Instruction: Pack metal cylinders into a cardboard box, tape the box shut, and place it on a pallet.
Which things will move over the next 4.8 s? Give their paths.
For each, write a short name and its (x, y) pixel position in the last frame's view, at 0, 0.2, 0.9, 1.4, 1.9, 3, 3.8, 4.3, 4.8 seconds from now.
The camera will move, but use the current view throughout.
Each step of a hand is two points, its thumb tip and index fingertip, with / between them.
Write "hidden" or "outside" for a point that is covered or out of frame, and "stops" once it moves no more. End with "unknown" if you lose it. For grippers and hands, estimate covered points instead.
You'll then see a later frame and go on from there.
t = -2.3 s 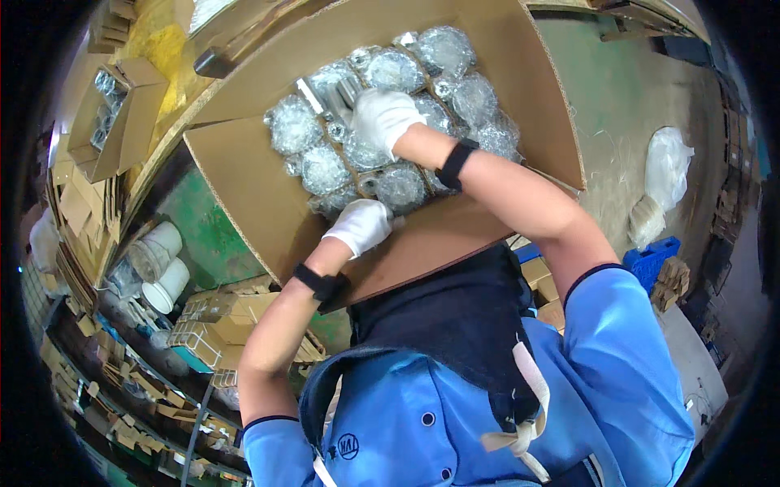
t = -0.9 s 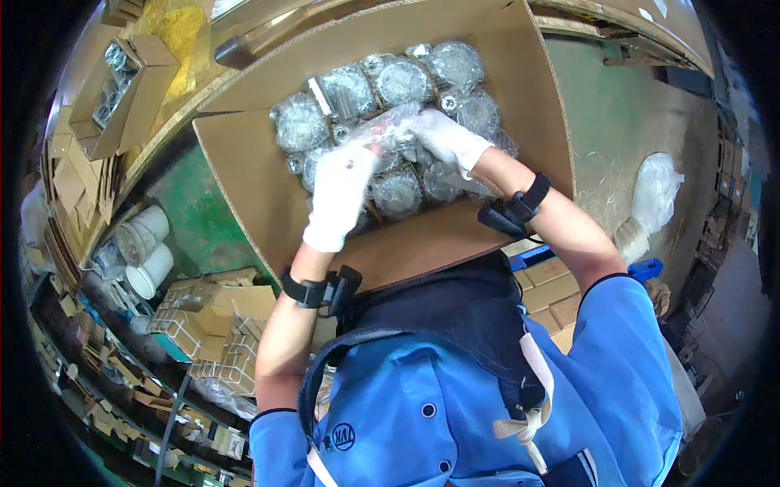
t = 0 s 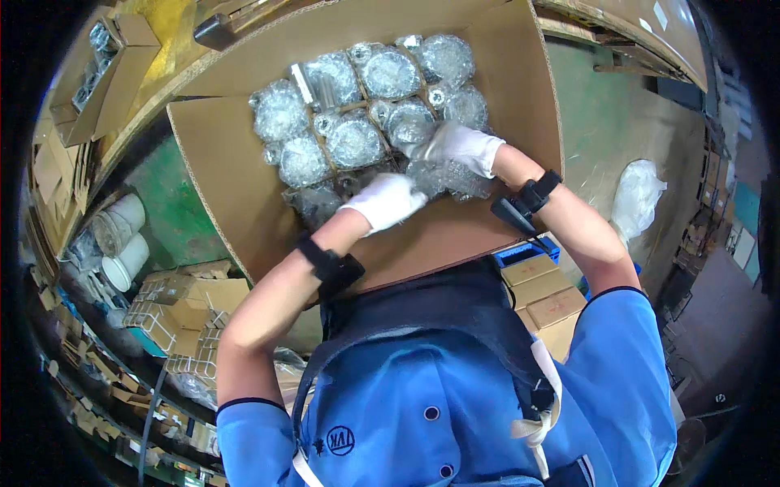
shiny metal cylinder: (430, 153) (406, 163) (403, 161) stops
shiny metal cylinder: (301, 84) (301, 84) (301, 84) (301, 84) (301, 84) (355, 147) (393, 167) (472, 110) (465, 143)
bubble wrap sheet: (446, 170) (410, 165) (420, 183) (400, 160) hidden hidden hidden hidden hidden
bubble wrap sheet: hidden hidden (484, 153) (490, 143) (348, 156) (377, 194) (394, 166) (473, 115) (466, 147)
left hand: (423, 193)/(410, 190) (456, 205)/(446, 196) (435, 220)/(439, 217) (364, 160)/(372, 157) (287, 145)/(308, 140) (327, 150)/(335, 131) (389, 192)/(380, 162) (456, 144)/(449, 135) (489, 194)/(480, 193)
right hand: (416, 167)/(428, 158) (415, 179)/(423, 171) (420, 175)/(420, 170) (448, 165)/(458, 154) (350, 139)/(347, 142) (339, 115)/(331, 123) (397, 121)/(412, 130) (471, 89)/(458, 90) (464, 157)/(476, 152)

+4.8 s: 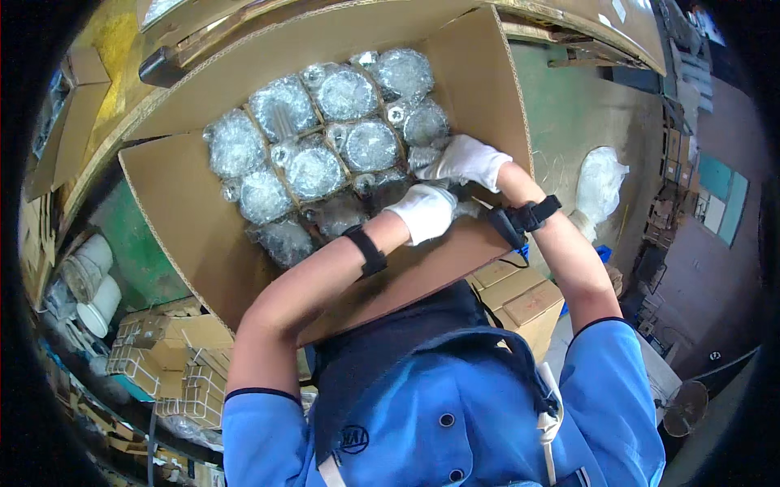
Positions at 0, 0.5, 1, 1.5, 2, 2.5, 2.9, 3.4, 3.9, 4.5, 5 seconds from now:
shiny metal cylinder: (280, 119) (280, 119) (280, 119) (280, 119) (281, 123) (309, 134) (305, 191) (292, 142) (328, 156) (258, 104) (255, 105)
bubble wrap sheet: hidden hidden (379, 199) (397, 201) (260, 199) (282, 204) (323, 247) (291, 146) (330, 159) (258, 105) (255, 105)
left hand: (455, 209)/(445, 208) (465, 210)/(471, 203) (365, 210)/(365, 204) (327, 183)/(308, 153) (260, 201)/(262, 186) (258, 203)/(270, 182) (290, 188)/(299, 176) (282, 173)/(276, 144) (331, 172)/(323, 151) (316, 148)/(307, 148) (325, 145)/(308, 136)
right hand: (426, 175)/(438, 167) (419, 163)/(423, 167) (413, 162)/(417, 160) (431, 211)/(423, 197) (302, 113)/(309, 113) (313, 156)/(320, 123) (301, 146)/(293, 145) (310, 137)/(309, 144) (289, 130)/(285, 145) (262, 100)/(269, 99) (244, 115)/(270, 112)

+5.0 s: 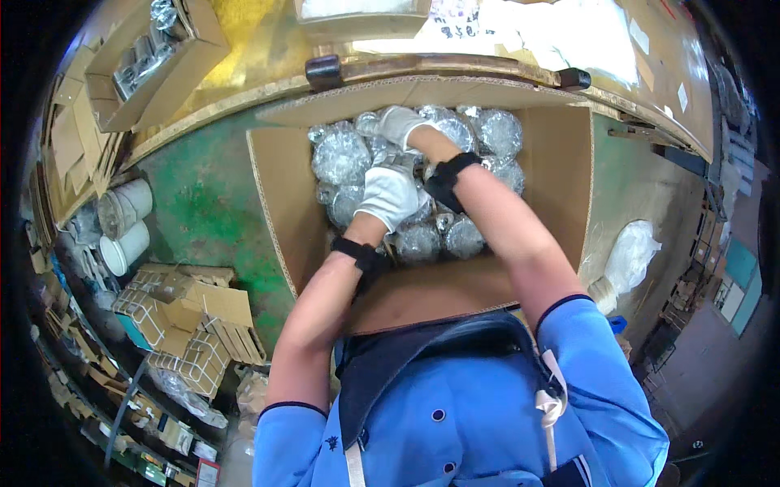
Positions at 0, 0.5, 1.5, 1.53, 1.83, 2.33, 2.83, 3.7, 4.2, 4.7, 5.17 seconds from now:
bunch of small clear bags with rings: hidden outside outside outside outside (417, 209) (412, 221) (426, 238) (425, 251) (413, 250) (398, 254)
small clear bag with ring: hidden hidden hidden hidden hidden hidden hidden hidden (432, 186) (452, 142) (452, 142)
left hand: (424, 180)/(410, 167) (421, 180)/(423, 165) (409, 202)/(411, 193) (404, 201)/(407, 192) (421, 192)/(432, 172) (400, 190)/(409, 172) (405, 198)/(416, 184) (417, 203)/(424, 193) (424, 210)/(432, 210) (421, 213)/(426, 203) (398, 213)/(401, 212)
right hand: (358, 130)/(378, 133) (471, 58)/(453, 62) outside outside (528, 22)/(531, 34) (445, 203)/(430, 190) (403, 222)/(409, 180) (504, 136)/(505, 144) (417, 210)/(425, 189) (404, 224)/(416, 175) (397, 176)/(404, 176)

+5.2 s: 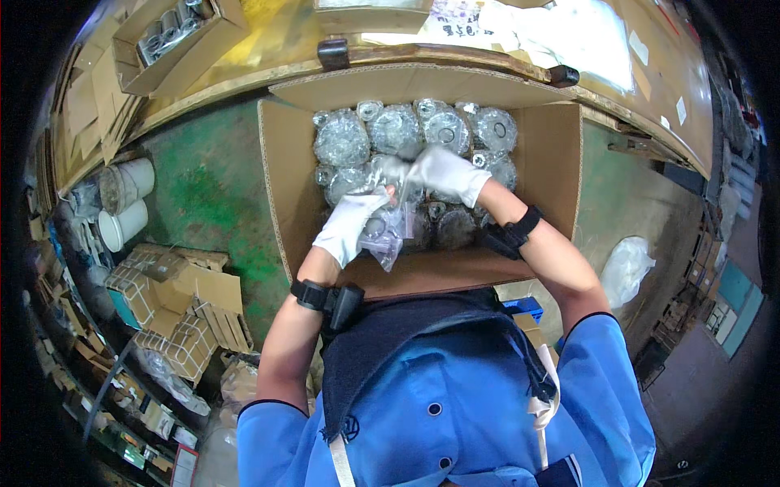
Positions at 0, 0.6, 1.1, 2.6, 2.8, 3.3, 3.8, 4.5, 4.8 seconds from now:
bunch of small clear bags with rings: (386, 231) (393, 244) (389, 254) (378, 247) (380, 263) (391, 275) (389, 234) (413, 245) (413, 240)
small clear bag with ring: (394, 170) (398, 132) stops
left hand: (389, 194)/(392, 195) (401, 221)/(405, 212) (396, 227)/(398, 218) (368, 224)/(376, 216) (381, 235)/(387, 230) (400, 263)/(405, 255) (391, 205)/(397, 206) (422, 238)/(424, 231) (417, 228)/(420, 226)
right hand: (391, 157)/(398, 160) (543, 177)/(527, 193) (408, 210)/(414, 197) (360, 205)/(368, 191) (355, 189)/(365, 181) (390, 192)/(394, 184) (398, 221)/(395, 190) (438, 190)/(442, 181) (435, 177)/(448, 183)

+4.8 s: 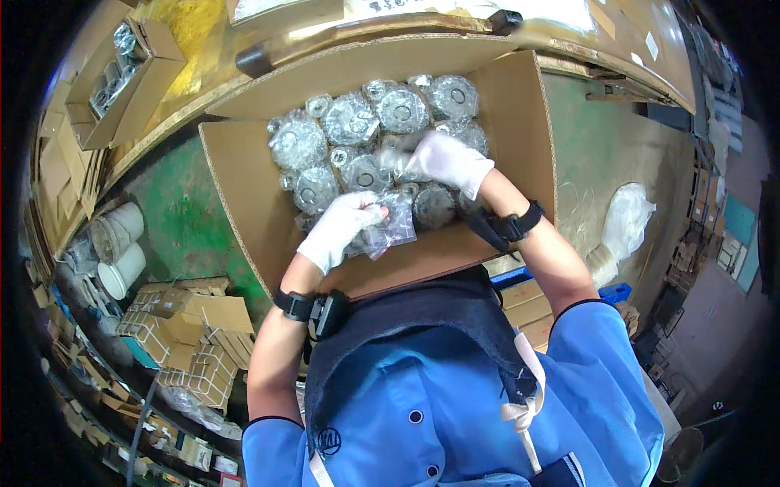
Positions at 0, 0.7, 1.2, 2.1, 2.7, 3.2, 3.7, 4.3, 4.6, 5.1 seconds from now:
bunch of small clear bags with rings: (385, 226) (378, 215) (395, 221) (391, 216) (384, 213) (391, 233) (359, 236) (364, 231) (348, 233) (323, 243)
small clear bag with ring: hidden (379, 162) (469, 142) stops
small clear bag with ring: hidden hidden hidden (397, 180) (395, 176) (470, 199) hidden hidden hidden (475, 190)
small clear bag with ring: hidden hidden hidden hidden hidden hidden hidden (398, 207) (385, 215) (386, 216)
left hand: (387, 214)/(391, 211) (371, 179)/(377, 176) (394, 196)/(397, 192) (392, 193)/(393, 196) (379, 182)/(382, 186) (397, 206)/(395, 209) (369, 208)/(372, 212) (373, 210)/(379, 190) (348, 216)/(352, 213) (319, 232)/(316, 231)
right hand: (393, 157)/(412, 161) (378, 166)/(392, 164) (466, 141)/(483, 141) (404, 187)/(420, 186) (410, 189)/(416, 185) (471, 196)/(474, 190) (415, 219)/(423, 212) (381, 205)/(390, 213) (377, 213)/(392, 211) (394, 214)/(409, 203)

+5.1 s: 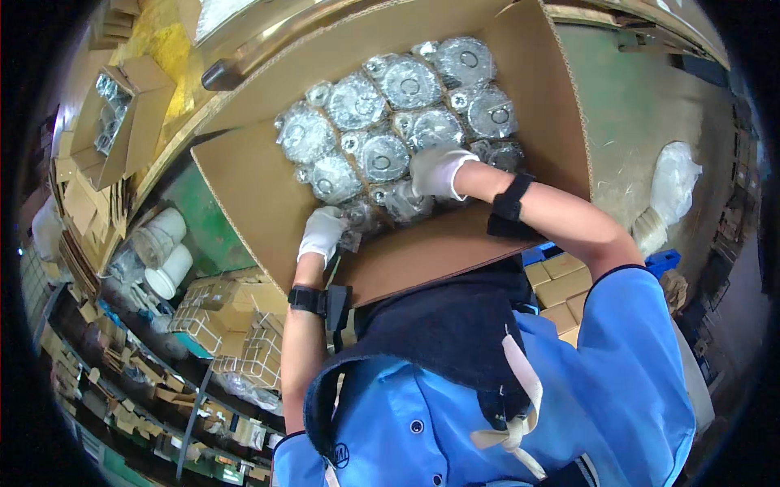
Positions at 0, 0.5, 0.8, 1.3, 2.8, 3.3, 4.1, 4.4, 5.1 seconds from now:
bunch of small clear bags with rings: (351, 229) (339, 257) (356, 248) (319, 244) hidden hidden hidden hidden hidden
small clear bag with ring: (408, 198) (411, 190) hidden hidden (455, 191) (455, 191) hidden hidden hidden
left hand: (345, 219)/(343, 218) (338, 242)/(333, 238) (352, 229)/(355, 226) (303, 225)/(308, 215) (216, 218)/(220, 200) (135, 192)/(134, 168) unknown
right hand: (415, 196)/(431, 182) (414, 182)/(427, 175) (360, 227)/(377, 225) (338, 195)/(358, 213) (609, 177)/(580, 175) (403, 264)/(388, 265) (440, 267)/(414, 273) (445, 272)/(418, 279) (432, 261)/(404, 265)

